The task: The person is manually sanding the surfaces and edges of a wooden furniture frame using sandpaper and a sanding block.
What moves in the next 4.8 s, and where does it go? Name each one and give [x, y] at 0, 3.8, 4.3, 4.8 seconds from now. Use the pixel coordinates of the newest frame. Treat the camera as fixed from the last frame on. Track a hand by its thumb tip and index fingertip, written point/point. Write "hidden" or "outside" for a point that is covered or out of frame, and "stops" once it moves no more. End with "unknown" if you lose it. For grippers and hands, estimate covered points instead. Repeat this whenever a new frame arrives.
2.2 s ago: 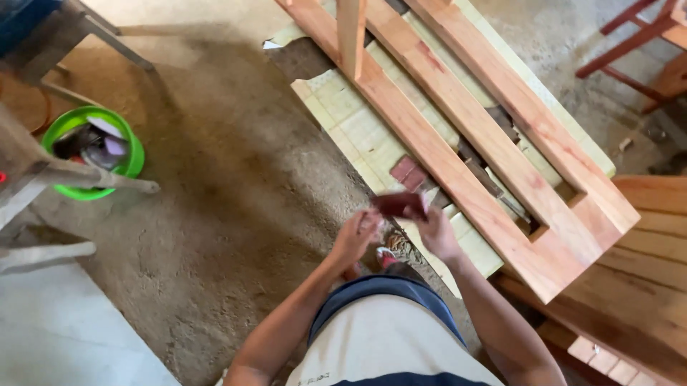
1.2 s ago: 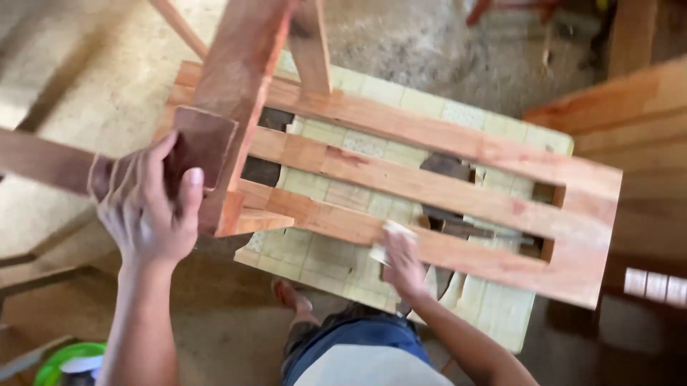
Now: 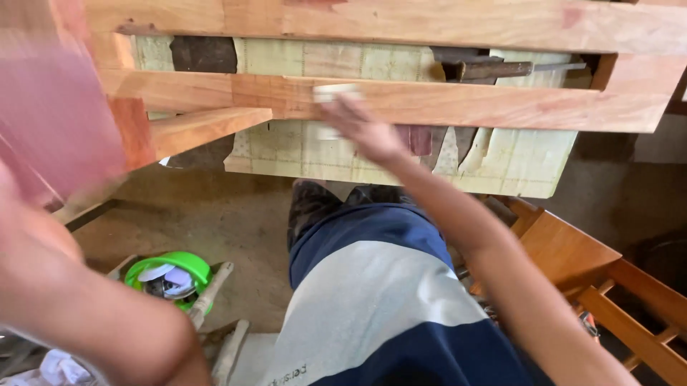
white-backed red sandpaper sheet: [337, 109] [385, 146] stops
folded dark red sandpaper: hidden [351, 111] [279, 93] [322, 94]
right hand: [354, 132]/[326, 117] [350, 123]/[332, 116] [280, 106]/[277, 95] [300, 90]/[295, 82]

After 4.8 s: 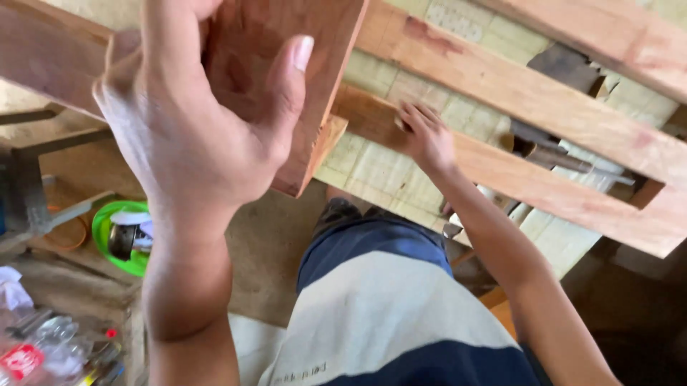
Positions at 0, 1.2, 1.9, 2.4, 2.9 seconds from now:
folded dark red sandpaper: [409, 118] [460, 143] [455, 160] [501, 177] [497, 171]
left hand: [289, 25]/[223, 46] [276, 35]/[201, 14] [257, 20]/[197, 32] [259, 21]/[190, 6] [213, 11]/[174, 61]
right hand: [390, 107]/[388, 97] [436, 149]/[430, 137] [445, 169]/[432, 156] [478, 179]/[471, 166] [477, 173]/[469, 156]

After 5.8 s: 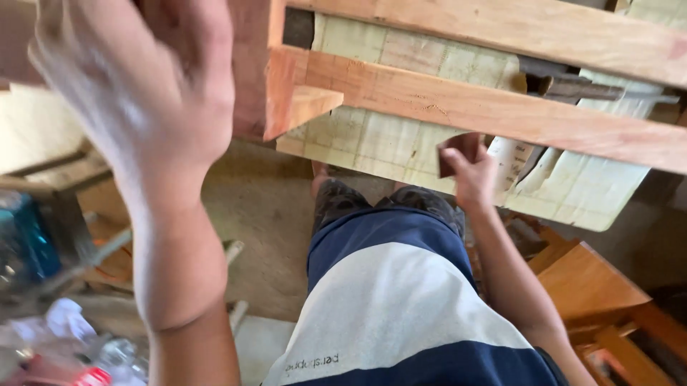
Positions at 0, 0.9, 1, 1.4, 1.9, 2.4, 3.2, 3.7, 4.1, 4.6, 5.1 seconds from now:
folded dark red sandpaper: [458, 153] [392, 127] [363, 123] [373, 121] [370, 131] [362, 136] [497, 141] [408, 113] [425, 99] [370, 83] [472, 97]
left hand: outside [216, 18]/outside [213, 18]/outside [218, 20]/outside [213, 6]/outside outside [216, 24]/outside [189, 16]/[129, 37] [178, 24]/[141, 41] [197, 16]/outside outside
right hand: [445, 149]/[454, 145] [381, 111]/[386, 118] [364, 105]/[379, 119] [373, 101]/[383, 118] [362, 118]/[371, 130] [360, 118]/[363, 140] [489, 136]/[483, 136] [396, 124]/[403, 103] [414, 114]/[415, 91] [388, 105]/[365, 68] [465, 109]/[453, 82]

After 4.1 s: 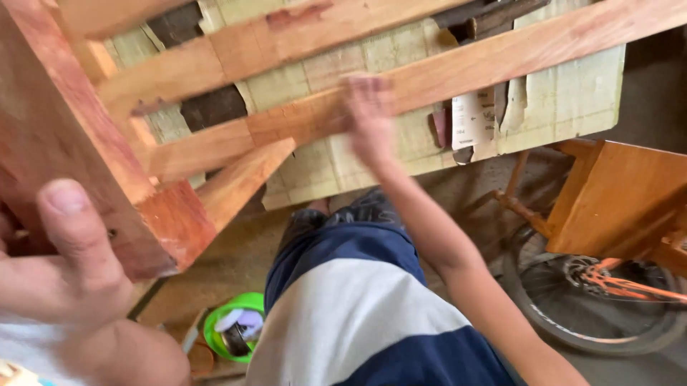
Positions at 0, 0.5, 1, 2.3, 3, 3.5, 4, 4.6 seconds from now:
folded dark red sandpaper: [363, 94] [304, 112] [408, 75] [421, 64] [418, 83] [535, 40] [527, 101] [527, 102]
left hand: [62, 180]/[47, 207] [60, 173]/outside [31, 162]/outside [26, 154]/outside unknown
right hand: [364, 111]/[353, 90] [334, 116]/[294, 96] [407, 83]/[382, 64] [388, 73]/[377, 65] [416, 103]/[411, 82] [520, 51]/[517, 30] [505, 129]/[530, 95] [461, 159]/[470, 110]

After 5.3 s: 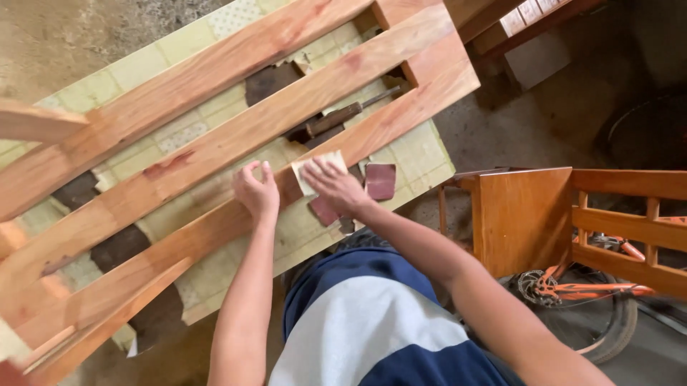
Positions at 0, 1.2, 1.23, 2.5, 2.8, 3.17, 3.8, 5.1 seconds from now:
white-backed red sandpaper sheet: [319, 172] [421, 108] [439, 90] [435, 92] [428, 98] [437, 94] [396, 175] [424, 248]
unfinished slatted wooden chair frame: [175, 174] [175, 174] [175, 174] [175, 174] [175, 174] [175, 174] [175, 174] [196, 211]
left hand: [264, 165]/[257, 166] [260, 168]/[260, 174] [260, 168]/[260, 173] [263, 164]/[263, 171] [261, 165]/[261, 172] [261, 167]/[261, 174] [278, 159]/[273, 159] [238, 284]/[217, 253]
right hand: [324, 190]/[304, 174] [441, 111]/[427, 90] [454, 100]/[440, 79] [450, 104]/[437, 80] [441, 104]/[431, 81] [442, 107]/[433, 91] [403, 171]/[402, 162] [428, 239]/[429, 244]

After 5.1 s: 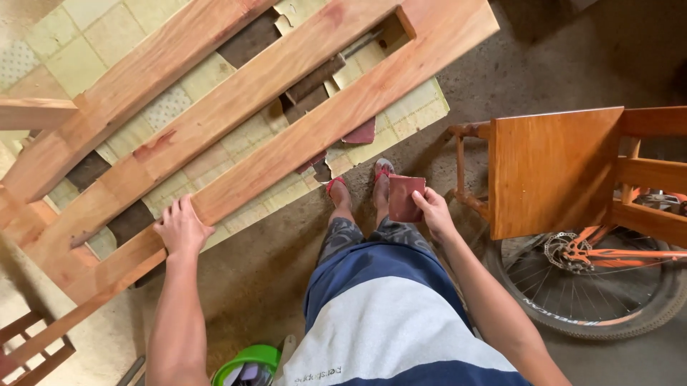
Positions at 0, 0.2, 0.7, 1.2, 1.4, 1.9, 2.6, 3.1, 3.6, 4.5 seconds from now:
white-backed red sandpaper sheet: [406, 198] [402, 196] [369, 208] [335, 228] [330, 225] [322, 218] [415, 98] [400, 99] [425, 90] [471, 62]
unfinished slatted wooden chair frame: [163, 155] [165, 161] [177, 146] stops
varnished orange wooden chair: [556, 172] [556, 172] [556, 172] [550, 160] [541, 156] [489, 186] [511, 100] stops
left hand: [214, 230]/[190, 199] [214, 233]/[191, 201] [366, 216]/[358, 225] [336, 231]/[326, 237] [329, 229]/[317, 235] [313, 229]/[305, 226] [407, 104]/[403, 99] [353, 99]/[348, 97] [331, 107]/[330, 111] [329, 104]/[327, 112]
right hand: [413, 189]/[413, 195] [410, 187]/[409, 192] [393, 197]/[395, 194] [504, 216]/[496, 234] [485, 199]/[479, 216] [439, 235]/[437, 250] [440, 101]/[438, 80] [409, 111]/[391, 102] [432, 101]/[418, 98] [453, 89]/[434, 89]

